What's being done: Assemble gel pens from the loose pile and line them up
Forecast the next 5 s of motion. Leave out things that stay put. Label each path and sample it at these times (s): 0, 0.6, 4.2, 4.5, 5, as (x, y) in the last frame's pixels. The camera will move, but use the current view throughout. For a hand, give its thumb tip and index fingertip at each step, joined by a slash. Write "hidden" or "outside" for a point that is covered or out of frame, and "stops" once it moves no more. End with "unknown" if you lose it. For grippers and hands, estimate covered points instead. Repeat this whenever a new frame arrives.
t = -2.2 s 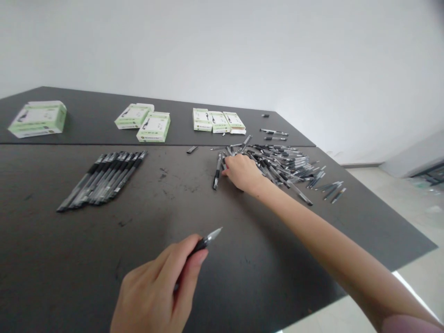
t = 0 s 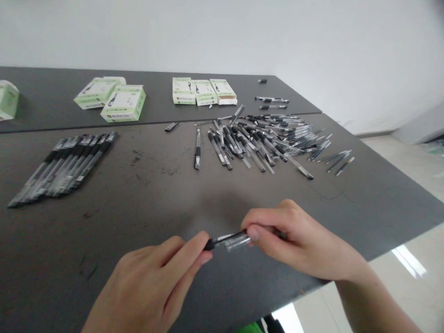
gel pen with black grip: (196, 250) (195, 260) (205, 263) (186, 275) (170, 285)
clear pen cap with black clip: (237, 240) (248, 235) (247, 249) (216, 241) (212, 228)
left hand: (201, 264)/(208, 241) (198, 276)/(206, 251) (205, 273)/(212, 256) (186, 265)/(209, 285) (179, 287)/(207, 268)
right hand: (245, 235)/(250, 249) (255, 231)/(263, 247) (374, 192)/(273, 135) unknown

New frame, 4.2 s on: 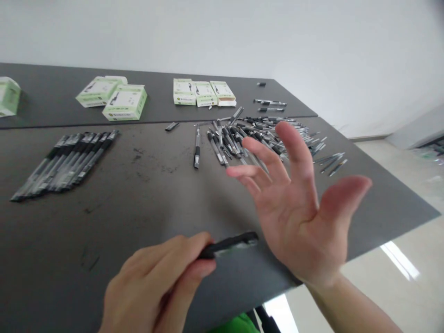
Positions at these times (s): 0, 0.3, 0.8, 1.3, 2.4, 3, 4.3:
gel pen with black grip: (203, 253) (185, 262) (171, 268) hidden (157, 228) (121, 158) (100, 166)
clear pen cap with black clip: (241, 241) (213, 232) (209, 219) hidden (173, 195) (127, 126) (102, 143)
left hand: (202, 262)/(209, 248) (185, 252)/(205, 273) (179, 271)/(204, 258) unknown

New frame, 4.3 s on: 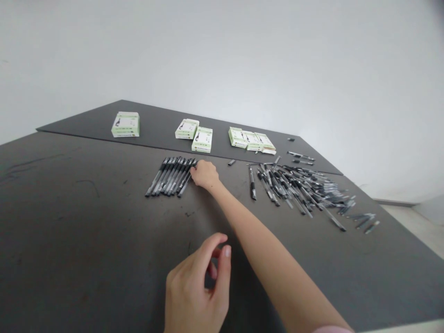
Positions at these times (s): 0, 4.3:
right hand: (194, 169)/(196, 171) (285, 182)/(286, 184)

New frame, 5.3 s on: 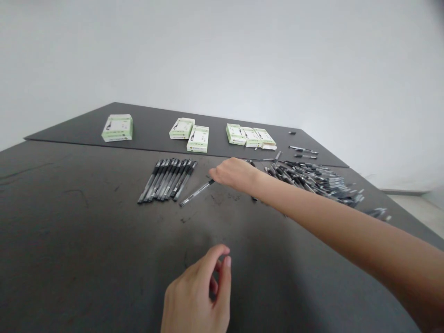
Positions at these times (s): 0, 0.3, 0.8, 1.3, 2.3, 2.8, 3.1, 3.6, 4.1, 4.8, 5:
gel pen with black grip: (200, 190) (195, 191) (189, 190) (188, 185) (189, 181) stops
clear pen barrel with black grip: (263, 184) (263, 184) (263, 184) (263, 184) (263, 184) (263, 184) (263, 184) (268, 185) (277, 195) (257, 239) (253, 241)
left hand: (226, 262)/(229, 255) (224, 263)/(229, 255) (222, 263)/(229, 257) (222, 262)/(229, 256) (225, 261)/(228, 256) (231, 252)/(230, 247) unknown
right hand: (220, 174)/(220, 178) (212, 177)/(213, 180) (201, 172)/(203, 175) (202, 170)/(202, 171) (233, 162)/(228, 161) (270, 189)/(273, 194) (262, 191)/(266, 193) (272, 198)/(275, 200) (288, 221)/(287, 226) (282, 183)/(282, 186) (273, 178)/(274, 177)

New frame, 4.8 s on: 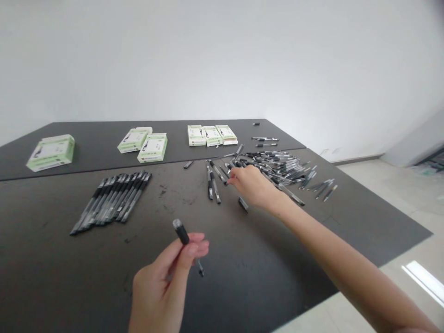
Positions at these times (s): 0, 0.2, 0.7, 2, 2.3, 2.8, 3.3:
clear pen barrel with black grip: (189, 248) (186, 250) (191, 252) (199, 250) stops
black ink refill: hidden hidden (231, 177) (240, 171) (241, 172) (242, 173) (248, 173)
left hand: (193, 244)/(198, 240) (192, 248)/(197, 242) (196, 248)/(202, 241) (211, 244)/(212, 236) stops
right hand: (231, 180)/(234, 183) (230, 175)/(232, 174) (228, 180)/(230, 178) (217, 200)/(225, 201) (217, 201)/(226, 200) (218, 205)/(226, 203) (220, 208)/(226, 206)

